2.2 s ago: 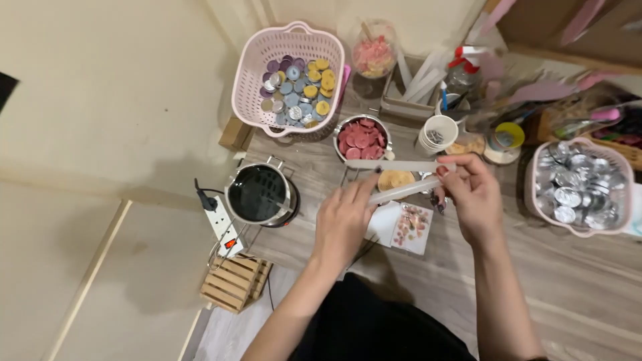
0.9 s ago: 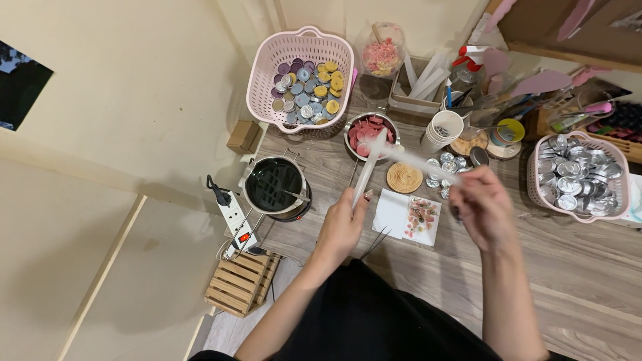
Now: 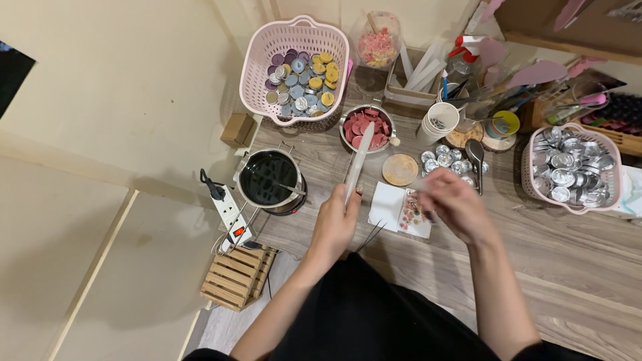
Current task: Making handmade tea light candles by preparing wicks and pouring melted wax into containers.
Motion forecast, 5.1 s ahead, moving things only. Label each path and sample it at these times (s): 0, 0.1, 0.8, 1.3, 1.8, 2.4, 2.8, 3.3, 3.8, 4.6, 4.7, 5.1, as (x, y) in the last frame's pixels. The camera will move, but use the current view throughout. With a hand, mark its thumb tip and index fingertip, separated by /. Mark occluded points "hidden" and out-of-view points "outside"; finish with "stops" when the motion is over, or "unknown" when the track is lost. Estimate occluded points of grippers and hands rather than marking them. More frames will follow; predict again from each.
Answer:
white taper candle: (358, 162) (358, 163) (360, 163) (362, 165) (359, 162) (361, 161) (356, 158) (347, 156) (338, 152) (352, 161) (347, 176) (314, 185)
white taper candle: (393, 180) (373, 178) (377, 185) (446, 165) (374, 179) (420, 160) (410, 165) (418, 129) (422, 58) hidden hidden hidden
left hand: (357, 193)/(355, 197) (357, 192)/(355, 194) (359, 198)/(356, 193) (360, 198)/(358, 197) (360, 195)/(357, 194) (347, 184)/(353, 184) (341, 185)/(348, 186) (333, 187)/(343, 185) (324, 183)/(338, 181) (349, 182)/(351, 181) (350, 182)/(350, 180) (311, 196)/(303, 185)
right hand: (444, 183)/(440, 181) (421, 188)/(416, 190) (431, 188)/(429, 188) (453, 183)/(454, 187) (424, 185)/(424, 185) (432, 211)/(409, 202) (434, 205)/(406, 203) (438, 159)/(417, 157) (422, 83)/(426, 79) (376, 138)/(365, 107) (366, 168)/(351, 142) (326, 193)/(325, 176)

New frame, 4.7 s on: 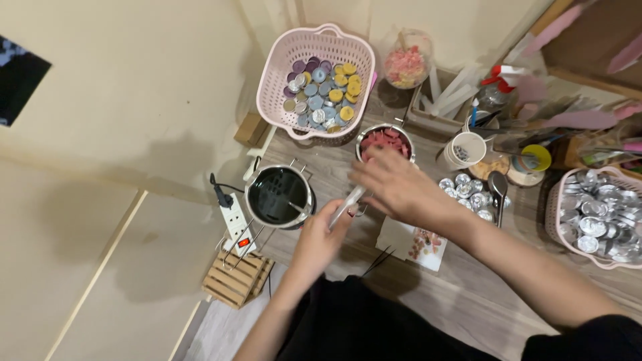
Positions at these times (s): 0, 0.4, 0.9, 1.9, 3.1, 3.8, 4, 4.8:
white taper candle: (347, 204) (311, 211) (263, 220) (260, 191) (239, 177) (251, 169) (248, 165) (245, 165)
left hand: (350, 211)/(350, 206) (307, 223)/(300, 210) (250, 234)/(245, 221) (242, 206)/(235, 200) (223, 170)/(239, 195) (226, 178)/(238, 183) (228, 177)/(243, 188) (222, 176)/(230, 176)
right hand: (368, 198)/(355, 170) (323, 221)/(324, 202) (276, 226)/(282, 209) (270, 207)/(284, 185) (245, 189)/(244, 190) (262, 178)/(269, 168) (256, 177)/(256, 176) (255, 177)/(265, 168)

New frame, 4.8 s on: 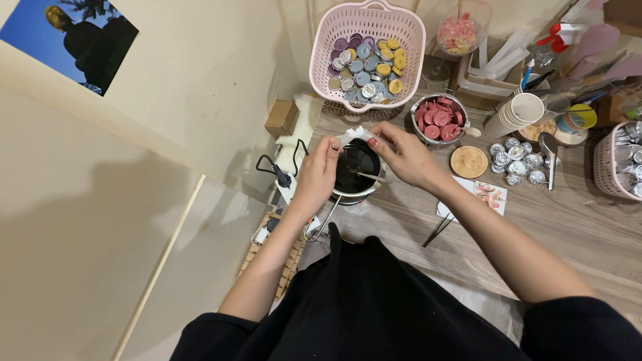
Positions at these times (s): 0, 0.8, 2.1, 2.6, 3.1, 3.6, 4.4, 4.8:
white taper candle: (356, 133) (357, 138) (353, 139) (354, 138) (353, 134) (353, 147) (357, 149) (358, 152)
left hand: (338, 144)/(338, 147) (342, 155)/(338, 151) (341, 155)/(347, 157) (341, 151)/(353, 159) (343, 149)/(346, 153) (338, 159)/(347, 167) (345, 162)/(356, 170) (348, 163)/(354, 171)
right hand: (369, 143)/(371, 137) (370, 154)/(379, 144) (363, 154)/(372, 144) (366, 151)/(359, 157) (363, 152)/(368, 149) (374, 152)/(363, 166) (370, 161)/(361, 170) (373, 160)/(364, 173)

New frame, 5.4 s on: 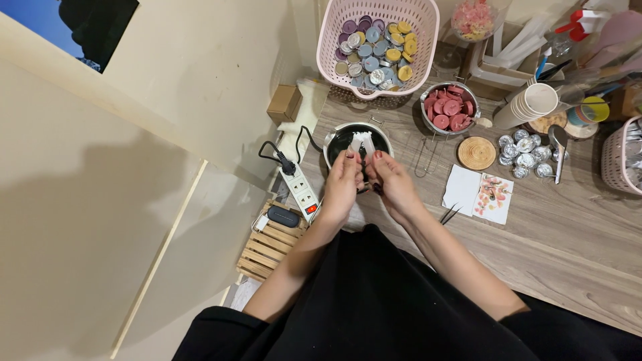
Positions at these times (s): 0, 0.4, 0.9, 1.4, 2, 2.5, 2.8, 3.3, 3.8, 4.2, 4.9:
white taper candle: (362, 139) (368, 148) (361, 144) (365, 144) (364, 141) (364, 142) (373, 138) (381, 133) (380, 126) (381, 129) (383, 133)
left hand: (351, 154)/(361, 162) (359, 162)/(349, 157) (347, 155)/(359, 162) (354, 156)/(357, 159) (348, 151)/(355, 155) (363, 171)/(353, 144) (378, 157)/(367, 119) (376, 141)/(373, 130) (375, 135)/(371, 121) (378, 142)/(377, 119) (377, 143)/(379, 127)
right hand: (376, 154)/(365, 163) (380, 165)/(384, 164) (378, 159)/(367, 171) (380, 159)/(378, 162) (382, 152)/(379, 154) (389, 155)/(389, 142) (391, 148)/(387, 132) (390, 141)/(391, 132) (395, 131)/(397, 121) (400, 134)/(401, 126) (393, 139)/(395, 130)

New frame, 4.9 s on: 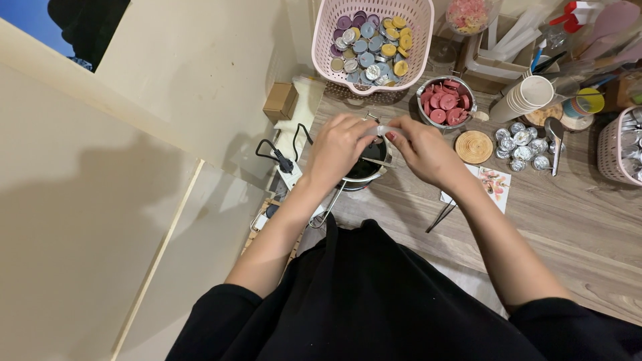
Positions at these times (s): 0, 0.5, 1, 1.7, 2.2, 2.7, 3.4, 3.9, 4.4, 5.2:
white taper candle: (378, 130) (377, 137) (373, 128) (367, 131) (364, 134) (363, 128) (368, 129) (356, 124) (361, 127) (370, 137)
left hand: (373, 141)/(374, 124) (370, 143)/(367, 129) (367, 137)/(364, 119) (364, 143)/(364, 128) (362, 143)/(360, 129) (360, 138)/(362, 126) (366, 140)/(365, 118) (363, 129)/(363, 117) (352, 125)/(350, 114) (375, 145)/(375, 132)
right hand: (389, 135)/(391, 127) (391, 135)/(385, 148) (387, 135)/(392, 123) (390, 125)/(383, 133) (382, 133)/(373, 143) (383, 132)/(380, 140) (390, 125)/(382, 139) (382, 138)/(381, 126) (379, 147)/(377, 141) (387, 144)/(387, 130)

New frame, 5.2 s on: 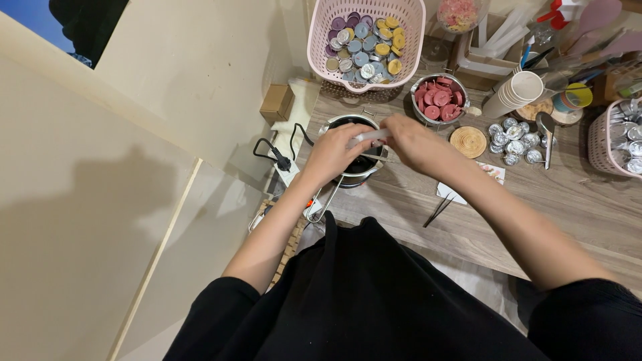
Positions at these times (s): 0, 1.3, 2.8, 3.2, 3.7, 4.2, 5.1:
white taper candle: (367, 136) (365, 123) (356, 134) (369, 119) (368, 118) (359, 128) (341, 136)
left hand: (372, 144)/(371, 131) (363, 125)/(361, 121) (333, 118)/(360, 150) (362, 126)/(363, 126) (363, 141)/(364, 124) (342, 139)/(340, 109) (272, 159)/(268, 150)
right hand: (384, 143)/(384, 129) (375, 132)/(374, 117) (376, 123)/(368, 114) (393, 109)/(385, 101) (396, 101)/(388, 93) (387, 110)/(378, 105) (356, 131)/(364, 128)

